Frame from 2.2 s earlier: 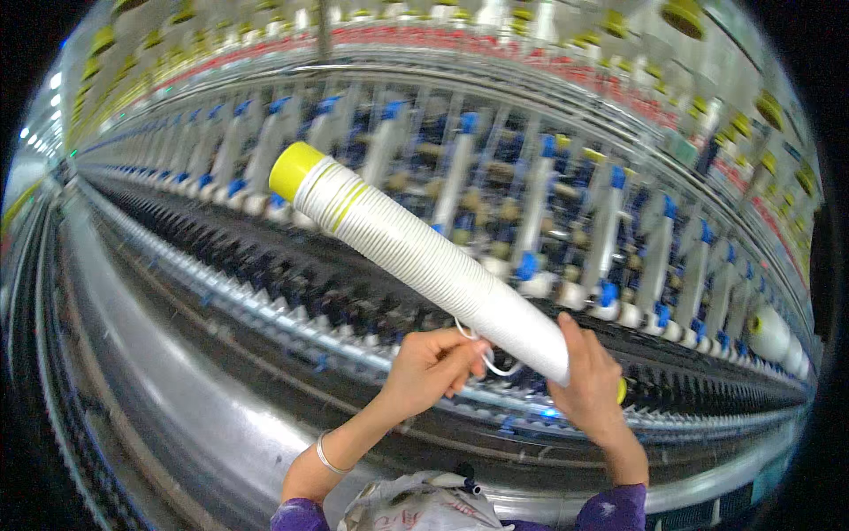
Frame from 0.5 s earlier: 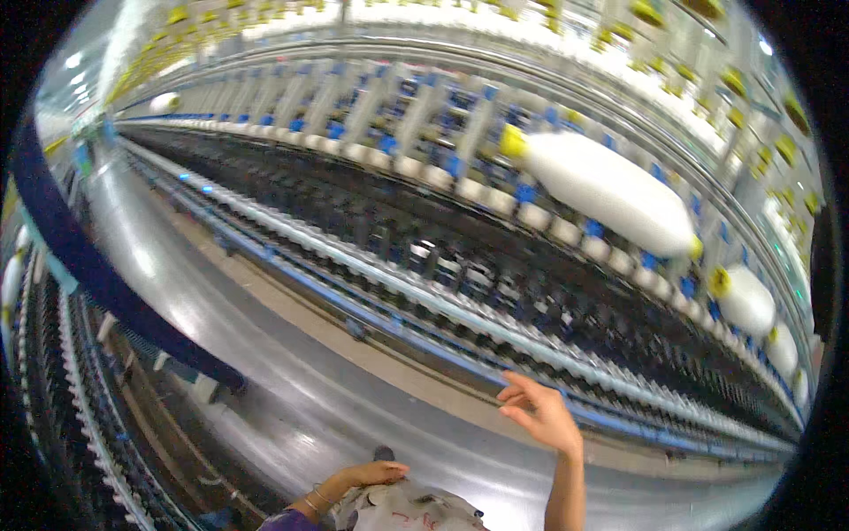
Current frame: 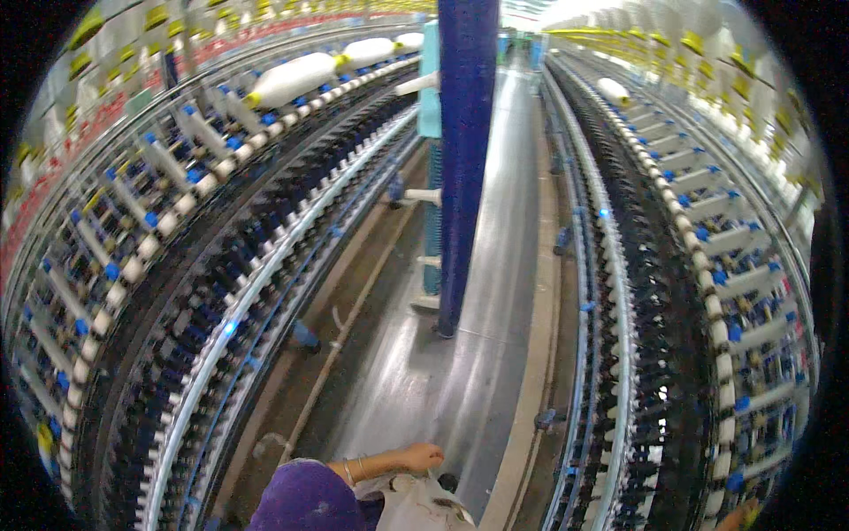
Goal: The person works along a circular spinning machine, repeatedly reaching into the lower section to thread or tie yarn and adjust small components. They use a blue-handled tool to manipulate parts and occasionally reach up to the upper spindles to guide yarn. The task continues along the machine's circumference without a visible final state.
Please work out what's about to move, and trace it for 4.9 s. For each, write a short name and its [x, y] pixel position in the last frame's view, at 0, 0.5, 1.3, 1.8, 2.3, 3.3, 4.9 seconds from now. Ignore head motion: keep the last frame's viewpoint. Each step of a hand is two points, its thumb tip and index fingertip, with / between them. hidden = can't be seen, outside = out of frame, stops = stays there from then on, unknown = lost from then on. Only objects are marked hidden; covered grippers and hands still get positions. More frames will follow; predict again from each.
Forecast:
full white roving bobbin with yellow tube: hidden hidden [165, 160] [76, 101] hidden [66, 76] [69, 91]
piece of white roving: hidden hidden [79, 184] [79, 184] [79, 184] [79, 184] [96, 212]
left hand: [440, 461]/[441, 460] [456, 447]/[458, 437] [87, 300]/[77, 293] [91, 308]/[89, 304] [91, 313]/[90, 314] [73, 109]/[58, 92] [77, 200]/[70, 180]

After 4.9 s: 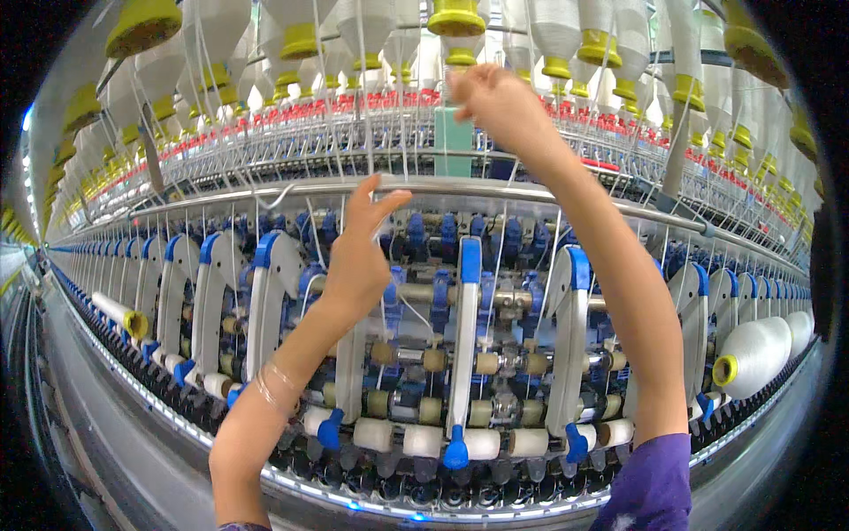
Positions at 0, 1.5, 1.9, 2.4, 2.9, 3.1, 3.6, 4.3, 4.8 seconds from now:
piece of white roving: [398, 289] [348, 331] [249, 384] hidden hidden hidden hidden hidden hidden
left hand: [379, 226]/[390, 179] [348, 286]/[352, 314] [232, 377]/[242, 407] outside outside outside outside unknown
right hand: [447, 78]/[455, 84] [445, 308]/[445, 307] [449, 326]/[439, 320] outside unknown

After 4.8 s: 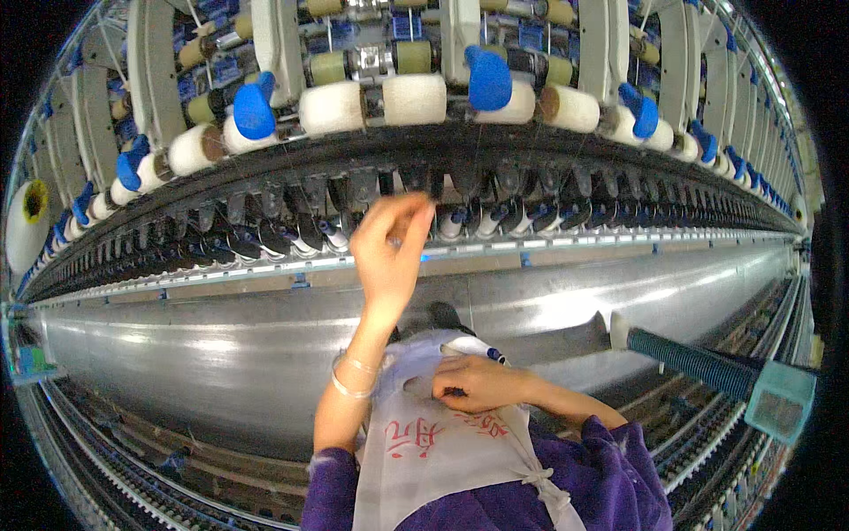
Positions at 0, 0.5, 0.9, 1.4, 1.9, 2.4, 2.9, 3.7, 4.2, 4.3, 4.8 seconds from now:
left hand: [430, 209]/[422, 198] [424, 150]/[428, 149] [393, 317]/[390, 304] [393, 301]/[396, 291] [402, 307]/[404, 298] [399, 317]/[397, 314] [395, 310]/[395, 299] [341, 154]/[364, 149] [325, 153]/[345, 151] [317, 151]/[341, 151] [360, 165]/[376, 169]
right hand: [446, 400]/[443, 395] [480, 363]/[473, 355] [479, 158]/[451, 166] [456, 151]/[430, 156] [460, 143]/[435, 145] [364, 297]/[368, 310] [368, 134]/[347, 142] [413, 282]/[411, 301] [368, 142]/[345, 153] [334, 131]/[316, 148] [394, 202]/[379, 223]

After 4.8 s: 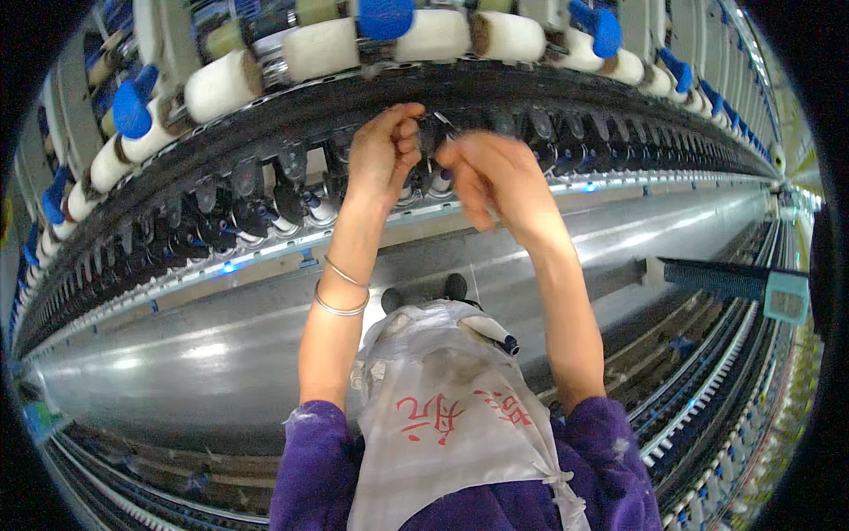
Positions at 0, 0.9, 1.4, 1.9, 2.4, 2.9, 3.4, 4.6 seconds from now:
small white yarn bobbin with blue tube: hidden hidden hidden hidden hidden [632, 159] [611, 158] [661, 254]
left hand: [399, 110]/[418, 113] [462, 82]/[453, 93] [501, 304]/[501, 287] [600, 239]/[594, 231] [562, 280]/[554, 280] [578, 297]/[570, 294] [594, 156]/[580, 147] [636, 199]/[630, 209]
right hand: [464, 142]/[445, 166] [512, 342]/[508, 342] [569, 378]/[567, 372] [633, 323]/[629, 314] [686, 123]/[690, 121] [650, 207]/[651, 205] [624, 263]/[625, 263] [657, 248]/[648, 239]

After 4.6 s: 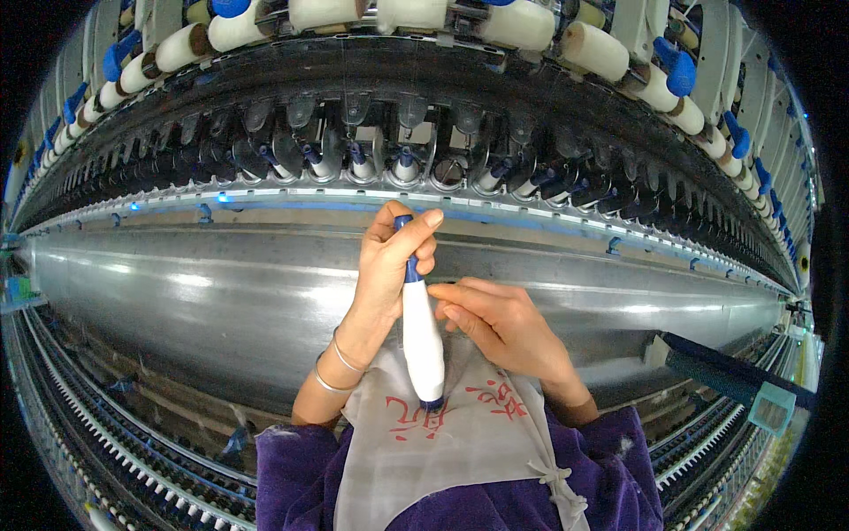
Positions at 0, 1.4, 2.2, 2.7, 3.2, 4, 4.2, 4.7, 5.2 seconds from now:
small white yarn bobbin with blue tube: [419, 319] [410, 292] [255, 275] [395, 346] [411, 310] [226, 282] [230, 299] [249, 264] [455, 131]
left hand: [426, 217]/[411, 232] [398, 324]/[392, 307] [230, 250]/[235, 248] [389, 372]/[406, 316] [407, 334]/[402, 311] [200, 250]/[207, 250] [208, 253]/[212, 262] [245, 248]/[243, 243] [460, 144]/[451, 130]
right hand: [450, 309]/[437, 289] [610, 231]/[599, 248] [448, 247]/[453, 222] [434, 339]/[433, 328] [464, 274]/[464, 283] [429, 220]/[456, 171] [425, 210]/[456, 159] [455, 191]/[458, 184] [499, 85]/[492, 104]

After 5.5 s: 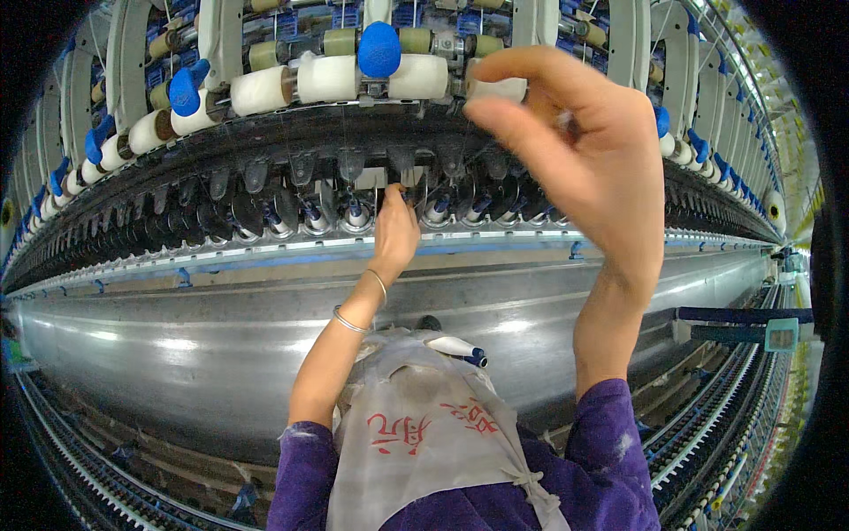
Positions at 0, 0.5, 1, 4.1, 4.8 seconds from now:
small white yarn bobbin with blue tube: [397, 202] [356, 213] hidden hidden hidden
left hand: [406, 208]/[399, 190] [378, 280]/[373, 259] [327, 165]/[325, 164] unknown
right hand: [488, 105]/[483, 84] [473, 189]/[473, 190] [467, 39]/[474, 36] [119, 372]/[123, 369] [102, 376]/[107, 373]

